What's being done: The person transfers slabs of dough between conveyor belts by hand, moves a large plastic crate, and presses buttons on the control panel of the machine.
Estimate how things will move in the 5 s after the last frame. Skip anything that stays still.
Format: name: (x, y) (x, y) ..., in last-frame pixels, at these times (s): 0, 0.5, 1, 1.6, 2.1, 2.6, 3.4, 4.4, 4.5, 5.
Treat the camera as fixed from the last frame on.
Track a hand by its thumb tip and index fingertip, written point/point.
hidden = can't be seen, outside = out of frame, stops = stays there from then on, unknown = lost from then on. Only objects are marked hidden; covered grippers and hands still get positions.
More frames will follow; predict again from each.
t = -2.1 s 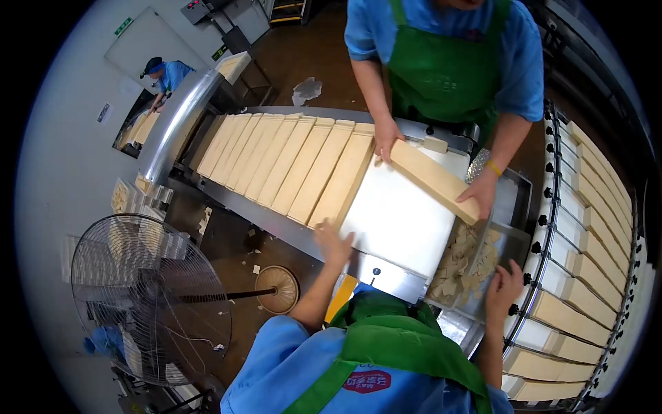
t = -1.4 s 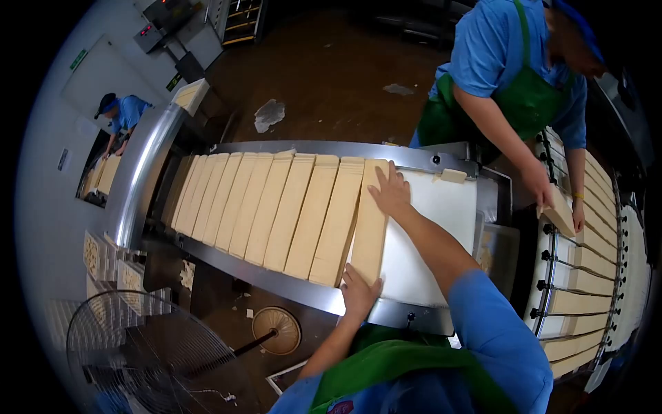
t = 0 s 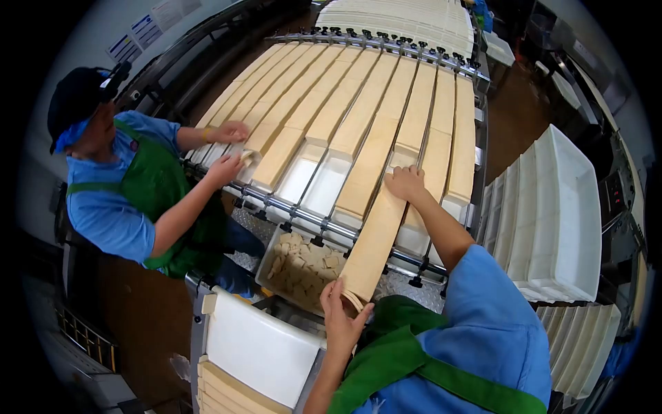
long dough slab: (374, 240) (385, 207) (395, 187) (399, 167) stops
long dough slab: (243, 403) (243, 403) (243, 403) (243, 403) (243, 403) (243, 403) (249, 375) (278, 268) (287, 244) (323, 186)
small dough piece: hidden hidden (341, 267) (381, 227) (385, 212) stops
left hand: (368, 305)/(339, 280) (383, 266)/(359, 241) (352, 274)/(330, 254) (334, 327)/(330, 318) (335, 328)/(331, 318) (298, 377)/(287, 373) (280, 397)/(267, 410) (276, 323)/(242, 321) (280, 301)/(246, 291) (294, 239)/(278, 219)
right hand: (388, 177)/(398, 175) (397, 168)/(405, 156) (368, 255)/(377, 216) (386, 245)/(393, 217) (454, 212)/(459, 186) (429, 209)/(426, 185) (214, 377)/(200, 364) (271, 227)/(292, 200) (294, 190)/(317, 173) (302, 194)/(305, 173)

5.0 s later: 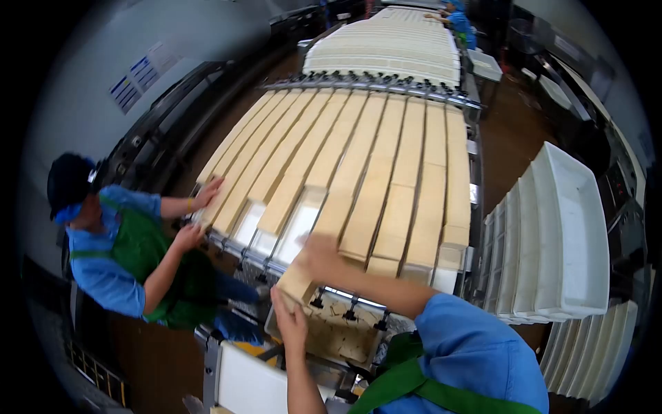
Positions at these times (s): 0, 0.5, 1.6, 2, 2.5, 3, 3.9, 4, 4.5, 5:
long dough slab: (319, 248) (326, 232) (329, 223) (329, 223) (329, 223) (329, 223) (329, 223) (329, 223) (329, 223) hidden
long dough slab: outside outside outside outside outside (269, 412) (278, 389) (280, 378) (278, 303) (284, 255)
left hand: (294, 305)/(276, 287) (317, 313)/(292, 291) (357, 298)/(331, 273) (344, 302)/(335, 283) (303, 402)/(294, 395) outside outside outside (270, 364)/(239, 360) (267, 300)/(242, 284)
right hand: (296, 263)/(298, 242) (289, 294)/(292, 264) (347, 253)/(341, 248) (341, 276)/(344, 255) (318, 312)/(314, 282) (268, 405)/(255, 398) (232, 400)/(220, 377) (235, 387)/(227, 361) (263, 269)/(283, 244) (298, 200)/(310, 195)

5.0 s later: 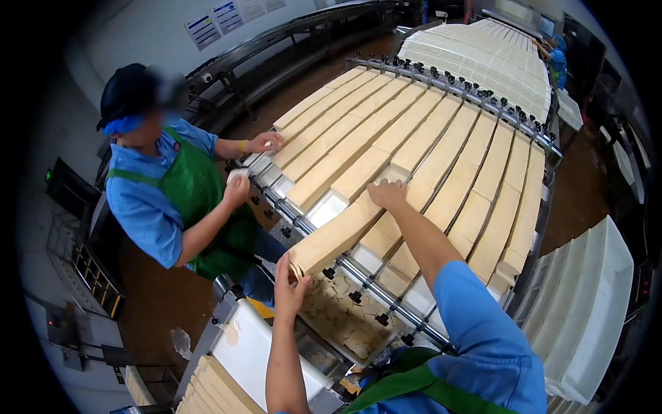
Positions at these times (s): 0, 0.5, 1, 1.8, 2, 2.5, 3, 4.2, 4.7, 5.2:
long dough slab: (336, 234) (363, 211) (385, 199) (370, 212) (370, 212) (361, 216) (327, 246) hidden hidden hidden
small dough piece: hidden hidden (330, 303) (306, 386) (301, 402) (301, 402) (316, 378) hidden hidden hidden
left hand: (309, 278)/(288, 253) (325, 256)/(317, 235) (328, 318)/(311, 302) (342, 375)/(341, 366) (345, 377)/(344, 370) (346, 381)/(345, 373) (305, 374)/(292, 374) (292, 367)/(275, 357) (291, 361)/(279, 351) (294, 353)/(278, 343)
right hand: (371, 186)/(383, 184) (346, 212)/(358, 195) (329, 254)/(327, 247) (328, 256)/(323, 252) (327, 250)/(328, 240) (334, 249)/(331, 243) (323, 297)/(317, 288) (334, 287)/(326, 285) (373, 320)/(363, 317) (345, 317)/(347, 312)

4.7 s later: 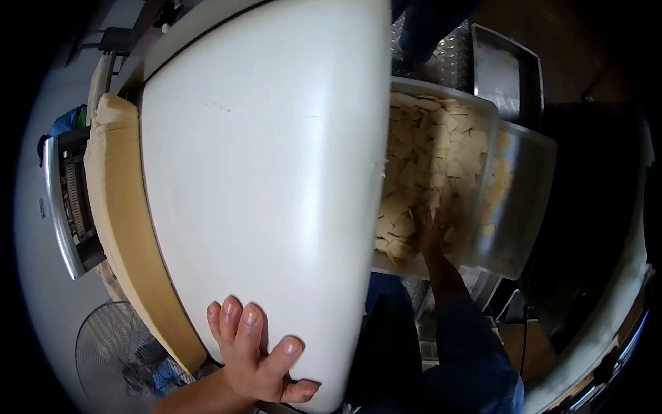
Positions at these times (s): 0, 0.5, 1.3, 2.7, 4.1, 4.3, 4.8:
long dough slab: (134, 238) (134, 238) (160, 272) outside outside hidden hidden
left hand: (312, 398)/(296, 335) (339, 378)/(329, 337) (210, 386)/(164, 348) outside outside outside outside/(187, 403)
right hand: (421, 231)/(419, 215) (426, 226)/(432, 219) (82, 192)/(91, 123) outside outside outside outside

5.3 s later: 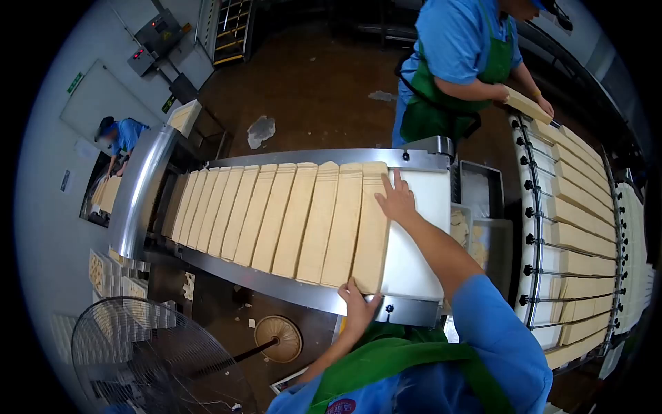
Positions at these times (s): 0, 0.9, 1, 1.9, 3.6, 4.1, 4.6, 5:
long dough slab: (371, 228) (432, 244) (462, 260) (519, 335) hidden (545, 336) (549, 340) (552, 342)
left hand: (379, 295)/(351, 278) (416, 282)/(404, 256) (441, 292)/(441, 262) (510, 348)/(524, 353) unknown
right hand: (377, 196)/(385, 176) (475, 220)/(499, 218) (517, 250)/(536, 253) (564, 336)/(567, 336) unknown

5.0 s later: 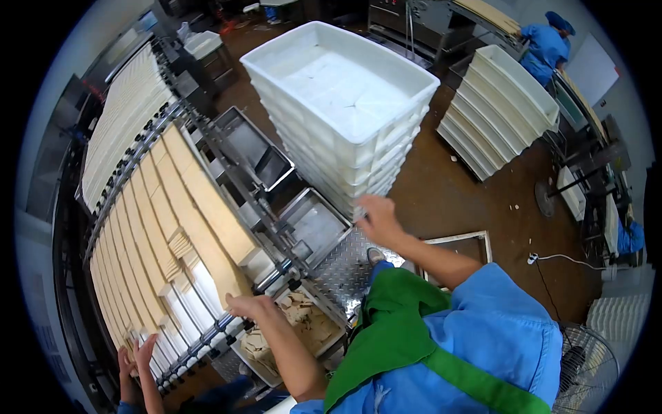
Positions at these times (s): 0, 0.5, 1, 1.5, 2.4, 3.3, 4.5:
long dough slab: (212, 259) (207, 246) (215, 234) hidden hidden hidden hidden
stack of white plastic crates: (339, 109) (338, 100) (338, 97) (344, 97) (328, 103) (330, 98) (312, 109)
left hand: (223, 291)/(228, 296) (221, 289)/(223, 285) (211, 270)/(211, 273) (358, 122)/(344, 116) (396, 63)/(375, 58) (375, 47)/(367, 53) (318, 77)/(321, 81)
right hand: (358, 222)/(357, 203) (378, 143)/(377, 123) (379, 143)/(379, 125) (404, 145)/(401, 124) (447, 107)/(448, 109) (361, 48)/(358, 50) (233, 68)/(232, 70)

